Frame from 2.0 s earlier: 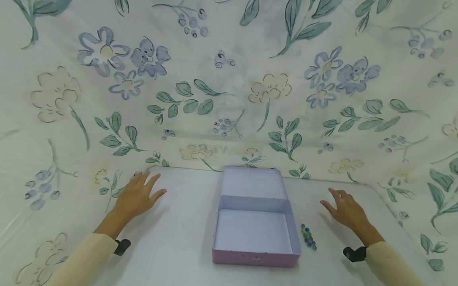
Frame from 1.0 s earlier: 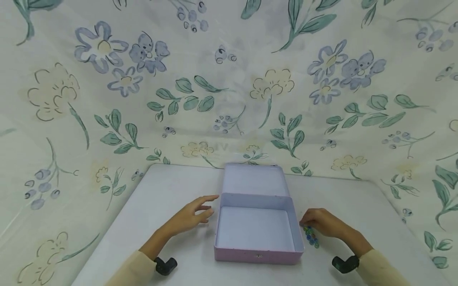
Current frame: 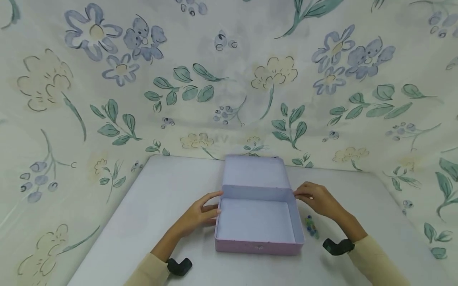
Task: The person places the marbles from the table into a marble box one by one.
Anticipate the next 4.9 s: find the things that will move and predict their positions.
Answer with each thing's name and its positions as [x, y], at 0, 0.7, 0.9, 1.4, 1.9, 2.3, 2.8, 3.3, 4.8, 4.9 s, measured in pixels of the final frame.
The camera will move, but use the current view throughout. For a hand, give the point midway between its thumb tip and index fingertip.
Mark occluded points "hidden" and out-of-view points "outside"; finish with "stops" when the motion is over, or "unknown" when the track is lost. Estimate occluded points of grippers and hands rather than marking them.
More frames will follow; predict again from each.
right hand: [283, 195] [244, 196] [237, 199] [230, 206] [231, 206] [248, 194] [296, 202] [295, 214] [263, 189] [255, 191]

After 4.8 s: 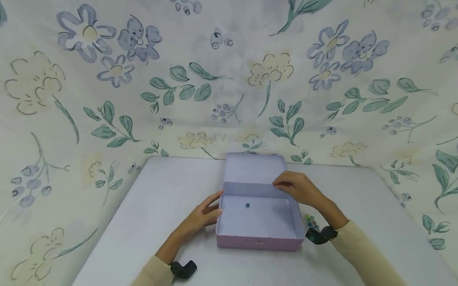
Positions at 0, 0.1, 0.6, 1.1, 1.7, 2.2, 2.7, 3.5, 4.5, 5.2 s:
right hand: [263, 186] [255, 188] [241, 195] [240, 200] [241, 205] [247, 197] [279, 190] [292, 213] [293, 201] [253, 188]

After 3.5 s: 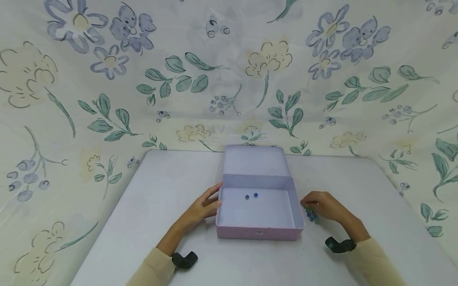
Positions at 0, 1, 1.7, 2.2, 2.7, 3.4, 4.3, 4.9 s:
right hand: [291, 203] [292, 192] [252, 179] [238, 188] [238, 192] [238, 194] [245, 184] [291, 191]

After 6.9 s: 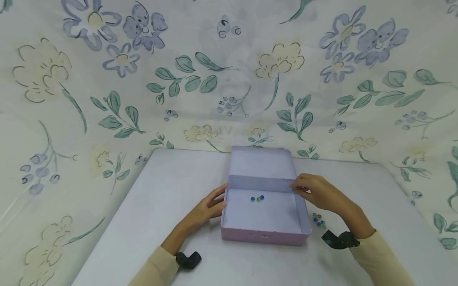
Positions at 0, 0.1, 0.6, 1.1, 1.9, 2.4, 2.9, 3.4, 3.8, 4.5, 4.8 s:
right hand: [280, 191] [273, 190] [247, 188] [243, 194] [242, 197] [247, 189] [284, 187] [305, 207] [303, 213] [308, 207] [308, 200]

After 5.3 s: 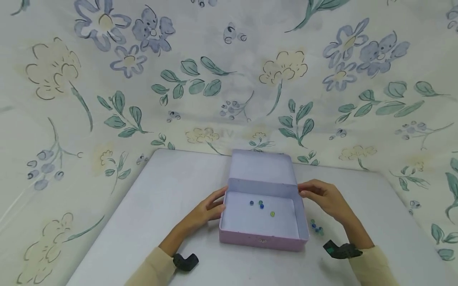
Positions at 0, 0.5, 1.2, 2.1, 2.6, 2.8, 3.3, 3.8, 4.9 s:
right hand: [287, 189] [256, 182] [242, 197] [241, 200] [241, 202] [241, 202] [243, 193] [280, 189] [298, 218]

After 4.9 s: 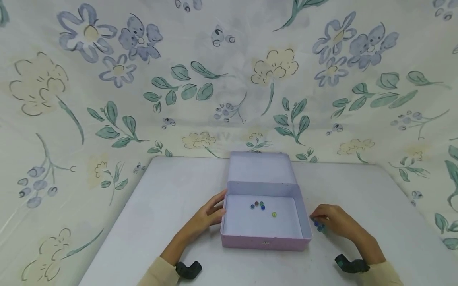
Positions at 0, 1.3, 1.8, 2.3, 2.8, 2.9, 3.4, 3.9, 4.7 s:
dark blue marble: [263, 207] [263, 207] [263, 207] [263, 207] [267, 213] [268, 216] [285, 224] stops
teal marble: [313, 219] hidden hidden hidden hidden hidden hidden [260, 209] [260, 209]
right hand: [300, 217] [258, 193] [245, 199] [246, 200] [247, 209] [247, 210] [246, 209] [259, 190] [307, 216]

